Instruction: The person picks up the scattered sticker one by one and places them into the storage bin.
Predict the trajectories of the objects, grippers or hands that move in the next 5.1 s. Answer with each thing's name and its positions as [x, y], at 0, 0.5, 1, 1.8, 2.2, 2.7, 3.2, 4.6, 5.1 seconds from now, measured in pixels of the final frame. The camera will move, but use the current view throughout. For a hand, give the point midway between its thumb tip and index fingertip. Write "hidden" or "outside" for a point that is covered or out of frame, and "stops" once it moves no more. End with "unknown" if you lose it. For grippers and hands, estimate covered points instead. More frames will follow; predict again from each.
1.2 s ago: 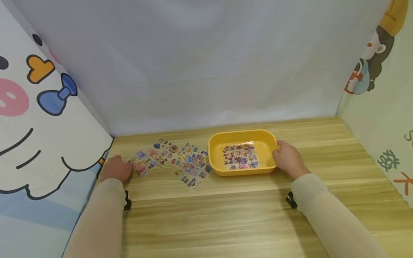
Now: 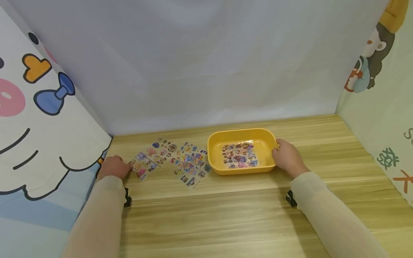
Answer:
clear sticker sheet with square pictures: [142, 166] [142, 166] [142, 166] [143, 164] [142, 165] [143, 166] [144, 167] [173, 164] [190, 162]
left hand: [128, 162] [130, 161] [131, 163] [132, 165] [131, 165] [130, 166] [135, 169] [162, 170] [180, 170]

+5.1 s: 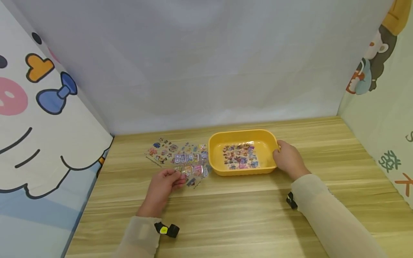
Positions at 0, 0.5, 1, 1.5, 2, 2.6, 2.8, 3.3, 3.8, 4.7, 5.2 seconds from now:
clear sticker sheet with square pictures: [191, 163] [210, 157] [229, 148] [238, 149] [238, 155] [242, 159] stops
left hand: [180, 170] [198, 166] [214, 157] [223, 154] [226, 153] [213, 150] [204, 147] [176, 147] [151, 149] [153, 148] [151, 153]

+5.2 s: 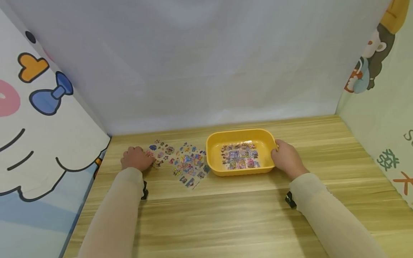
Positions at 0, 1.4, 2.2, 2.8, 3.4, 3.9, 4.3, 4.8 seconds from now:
clear sticker sheet with round cartoons: [160, 153] [157, 152] [154, 145] [162, 144] [174, 137] [190, 141] [206, 140] [228, 137]
left hand: [150, 154] [148, 158] [147, 151] [152, 149] [166, 147] [181, 150] [197, 150] [219, 148]

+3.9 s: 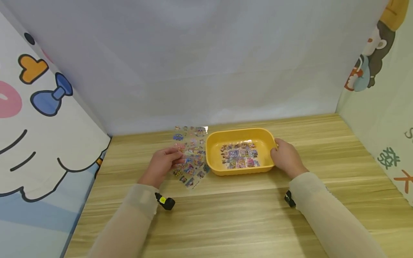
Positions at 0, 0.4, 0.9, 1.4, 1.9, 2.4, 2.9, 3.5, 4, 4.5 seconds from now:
clear sticker sheet with round cartoons: [190, 140] [206, 139] [227, 137] [239, 141] [240, 146] [235, 151] [238, 155] stops
left hand: [180, 150] [197, 150] [218, 148] [229, 151] [227, 157] [223, 153] [216, 152] [204, 152] [186, 156] [175, 160]

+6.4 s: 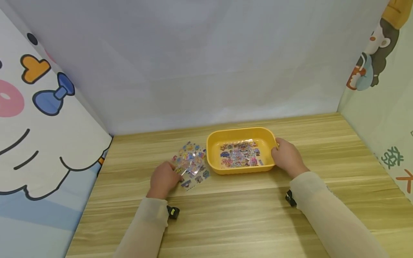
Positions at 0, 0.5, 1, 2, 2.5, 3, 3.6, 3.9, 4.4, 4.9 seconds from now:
clear sticker sheet with blue cartoons: [193, 171] [192, 175] [191, 175] [191, 178] [197, 174] [210, 167] [221, 161] [222, 154] [227, 145] [237, 143]
clear sticker sheet with small colorful cartoons: [190, 155] [191, 155] [192, 149] [193, 144] [199, 140] stops
left hand: [178, 173] [175, 172] [174, 174] [174, 175] [180, 169] [192, 161] [202, 156] [203, 148] [207, 139] [215, 137]

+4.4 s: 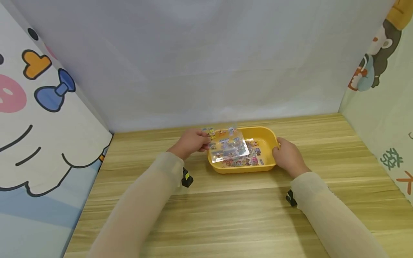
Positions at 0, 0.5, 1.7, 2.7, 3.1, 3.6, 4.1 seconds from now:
clear sticker sheet with blue cartoons: [228, 144] [238, 142] [242, 152] stops
left hand: [208, 138] [216, 136] [222, 145] [185, 138] [181, 136] [187, 142] [185, 149]

